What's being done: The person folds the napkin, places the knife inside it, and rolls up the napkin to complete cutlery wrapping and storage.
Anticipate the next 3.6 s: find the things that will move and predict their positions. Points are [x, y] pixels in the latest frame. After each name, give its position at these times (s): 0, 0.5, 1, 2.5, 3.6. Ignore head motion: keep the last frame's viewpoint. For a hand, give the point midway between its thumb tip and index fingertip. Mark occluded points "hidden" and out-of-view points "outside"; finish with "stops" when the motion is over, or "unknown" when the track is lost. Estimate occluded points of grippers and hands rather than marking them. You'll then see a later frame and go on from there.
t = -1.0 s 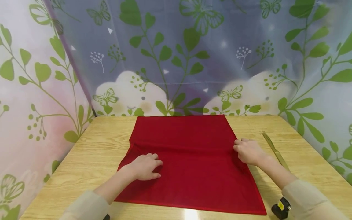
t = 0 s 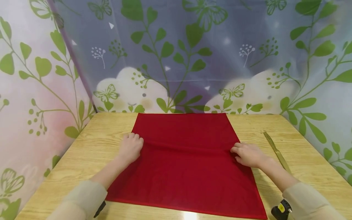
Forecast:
left hand: [140, 145] [132, 139] [126, 137] [153, 156] [154, 157]
right hand: [231, 153] [233, 153] [232, 154] [223, 158] [227, 159]

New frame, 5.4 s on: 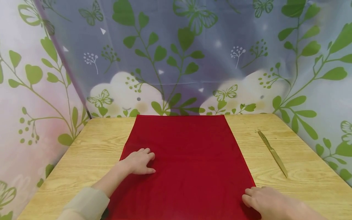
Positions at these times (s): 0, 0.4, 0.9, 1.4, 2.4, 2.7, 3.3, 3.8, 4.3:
red cloth napkin: [184, 165] [183, 165] [180, 165] [175, 165] [171, 166] [171, 165] [169, 163] [161, 157] [156, 153]
left hand: [154, 164] [155, 163] [156, 164] [157, 162] [173, 145] [170, 146] [168, 143] [154, 134] [146, 119]
right hand: [242, 209] [242, 207] [245, 183] [221, 161] [184, 144] [181, 144] [181, 140] [185, 158] [180, 166]

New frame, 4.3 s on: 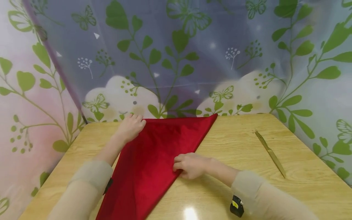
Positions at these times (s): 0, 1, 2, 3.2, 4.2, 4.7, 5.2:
red cloth napkin: [153, 156] [152, 140] [153, 145] [150, 147] [151, 145] [156, 145] [162, 148]
left hand: [142, 123] [137, 100] [137, 122] [155, 173] [149, 175] [147, 175] [146, 177]
right hand: [178, 170] [159, 177] [165, 170] [175, 156] [181, 148] [185, 151] [194, 155]

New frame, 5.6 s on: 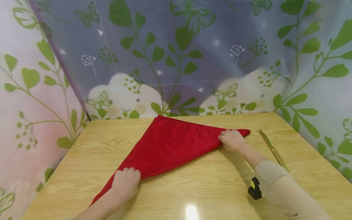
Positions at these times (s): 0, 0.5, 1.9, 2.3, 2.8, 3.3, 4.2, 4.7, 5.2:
red cloth napkin: [166, 147] [168, 146] [175, 148] [177, 148] [180, 151] [183, 154] stops
left hand: [137, 177] [133, 173] [112, 168] [115, 169] [114, 171] [115, 174] [136, 172] stops
right hand: [221, 141] [233, 141] [252, 151] [255, 154] [259, 161] [264, 167] [260, 152] [268, 148] [270, 151]

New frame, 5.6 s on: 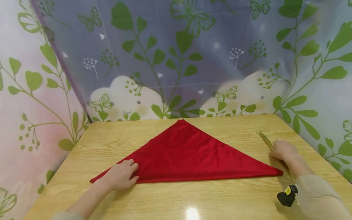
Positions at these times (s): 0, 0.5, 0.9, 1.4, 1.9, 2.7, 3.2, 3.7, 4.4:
gold table knife: [274, 152] [274, 152] [273, 151] [263, 145] [242, 148] [202, 165] [195, 171] [193, 174] [189, 176]
left hand: [138, 173] [139, 173] [139, 173] [139, 173] [142, 171] [148, 170] stops
right hand: [270, 151] [269, 151] [267, 150] [258, 146] [237, 148] [202, 163] [195, 169] [193, 171] [189, 173]

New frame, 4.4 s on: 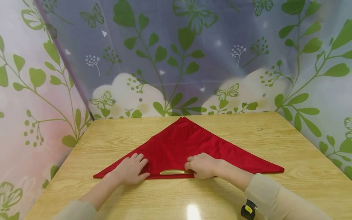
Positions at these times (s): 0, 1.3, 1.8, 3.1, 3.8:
red cloth napkin: [185, 153] [186, 153] [186, 153] [188, 152] [190, 149]
left hand: [149, 166] [118, 173] [110, 173] [140, 155] [163, 156]
right hand: [191, 169] [192, 168] [192, 168] [192, 168] [173, 159]

